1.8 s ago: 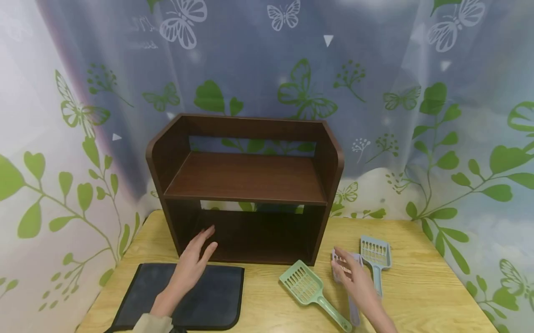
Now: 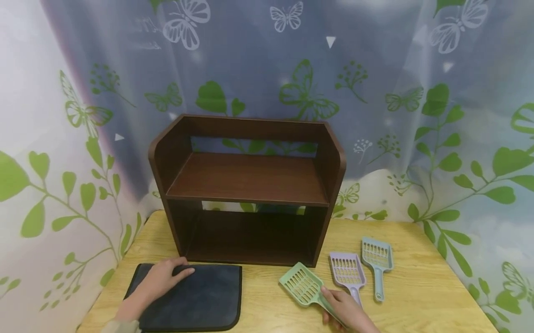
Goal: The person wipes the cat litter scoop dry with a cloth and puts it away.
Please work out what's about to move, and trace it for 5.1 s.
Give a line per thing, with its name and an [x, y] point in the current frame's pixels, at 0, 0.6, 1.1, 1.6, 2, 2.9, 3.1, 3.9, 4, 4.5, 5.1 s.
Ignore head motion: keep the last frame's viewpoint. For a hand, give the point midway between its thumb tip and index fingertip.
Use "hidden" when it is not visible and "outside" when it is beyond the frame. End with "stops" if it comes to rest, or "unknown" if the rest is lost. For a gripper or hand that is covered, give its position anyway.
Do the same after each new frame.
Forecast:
dark blue cloth: [187, 298] [191, 284] [208, 266] [212, 263] [210, 272] [224, 245] [230, 251] [237, 252] [234, 254] [233, 248] [245, 245]
green litter scoop: [310, 292] [307, 286] [307, 277] [306, 277] [303, 267] [283, 270] [285, 270] [287, 267] [286, 267] [285, 267] [293, 262]
left hand: [197, 265] [194, 248] [204, 236] [205, 226] [208, 224] [281, 239] [286, 247] [289, 252] [285, 248] [282, 243] [293, 258]
right hand: [317, 290] [315, 286] [317, 279] [315, 278] [310, 273] [289, 272] [289, 270] [291, 270] [291, 272] [291, 270] [296, 263]

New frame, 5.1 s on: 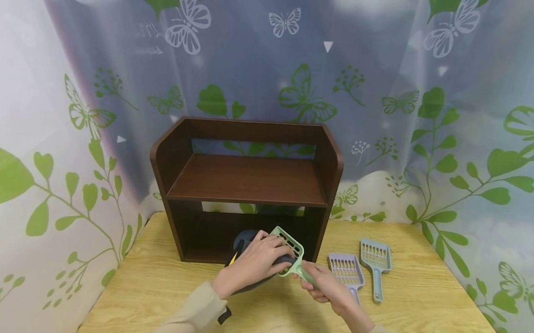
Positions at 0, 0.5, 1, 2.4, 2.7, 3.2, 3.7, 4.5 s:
dark blue cloth: [244, 245] [237, 244] [235, 279] [238, 273] [237, 273] [242, 240] [233, 275] [250, 284]
green litter scoop: [292, 262] [291, 262] [289, 265] [286, 267] [283, 269] [276, 277] [283, 271] [294, 249]
left hand: [291, 258] [278, 262] [271, 245] [264, 233] [272, 239] [290, 256] [271, 238] [264, 233]
right hand: [295, 263] [297, 265] [295, 270] [298, 270] [296, 270] [291, 274] [298, 269] [303, 255]

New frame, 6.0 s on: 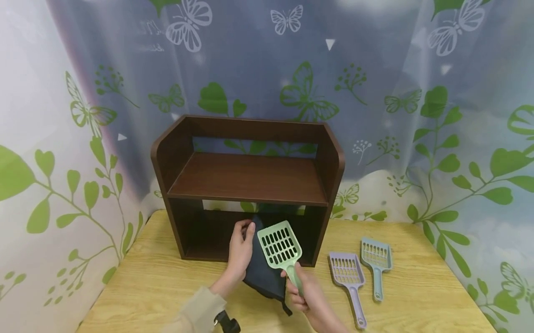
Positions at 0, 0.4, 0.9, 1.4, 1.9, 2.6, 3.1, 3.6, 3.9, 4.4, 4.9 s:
dark blue cloth: [262, 270] [270, 269] [273, 278] [258, 266] [242, 279] [244, 273] [238, 269] [236, 272] [232, 272] [224, 278] [222, 280]
green litter scoop: [284, 253] [287, 243] [290, 241] [279, 254] [272, 269] [285, 257] [296, 237] [280, 197] [259, 179] [226, 162] [214, 162]
left hand: [254, 220] [263, 226] [268, 233] [254, 218] [263, 225] [258, 228] [254, 232] [254, 239] [249, 240] [242, 243] [240, 246]
right hand: [288, 263] [288, 251] [290, 249] [283, 265] [284, 277] [296, 265] [305, 247] [290, 208] [269, 188] [236, 170] [214, 170]

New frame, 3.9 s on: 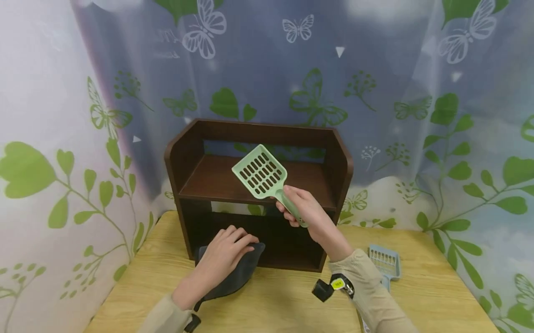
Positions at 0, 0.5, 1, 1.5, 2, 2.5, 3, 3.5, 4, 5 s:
dark blue cloth: [239, 273] [232, 279] [230, 281] [231, 284] [232, 284] [240, 282] [253, 285] stops
green litter scoop: [269, 182] [236, 165] [224, 165] stops
left hand: [257, 242] [250, 245] [248, 248] [248, 250] [250, 249] [256, 245] [266, 246] stops
right hand: [278, 191] [245, 173] [224, 172] [221, 174] [224, 175] [255, 170] [301, 197] [341, 238] [361, 273] [358, 294]

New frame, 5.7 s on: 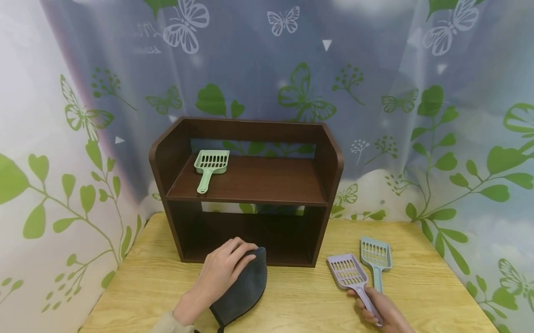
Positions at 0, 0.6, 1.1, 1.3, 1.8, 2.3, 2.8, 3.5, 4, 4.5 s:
dark blue cloth: [244, 287] [245, 287] [243, 285] [240, 284] [250, 269] [249, 248] [249, 247] [245, 283] [247, 244] [258, 242]
purple litter scoop: [352, 280] [350, 280] [331, 287] [322, 284] [296, 278] [296, 275] [294, 271] [289, 273] [292, 269] [299, 267]
left hand: [258, 249] [258, 248] [257, 247] [256, 245] [267, 234] [294, 251] [292, 258] [274, 240] [285, 248] [289, 262]
right hand: [352, 283] [352, 287] [337, 293] [328, 290] [303, 280] [295, 271] [295, 271] [292, 274] [291, 269] [299, 266]

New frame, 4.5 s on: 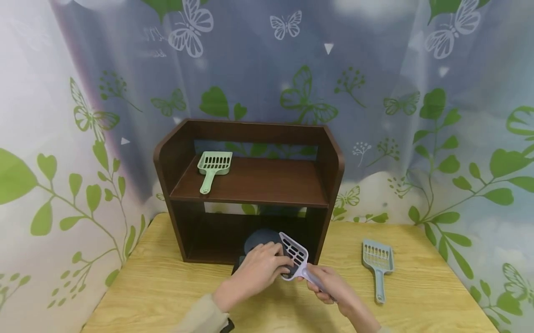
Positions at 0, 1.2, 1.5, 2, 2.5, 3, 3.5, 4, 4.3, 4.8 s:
dark blue cloth: [259, 242] [239, 283] [244, 282] [252, 279] [248, 276] [250, 281] [250, 267] [255, 261] [289, 254] [251, 264]
purple litter scoop: [298, 265] [291, 268] [301, 260] [298, 257] [282, 268] [293, 255] [285, 270] [281, 274] stops
left hand: [291, 263] [274, 239] [272, 243] [263, 233] [266, 225] [264, 233] [271, 222] [293, 239] [299, 249] [285, 240]

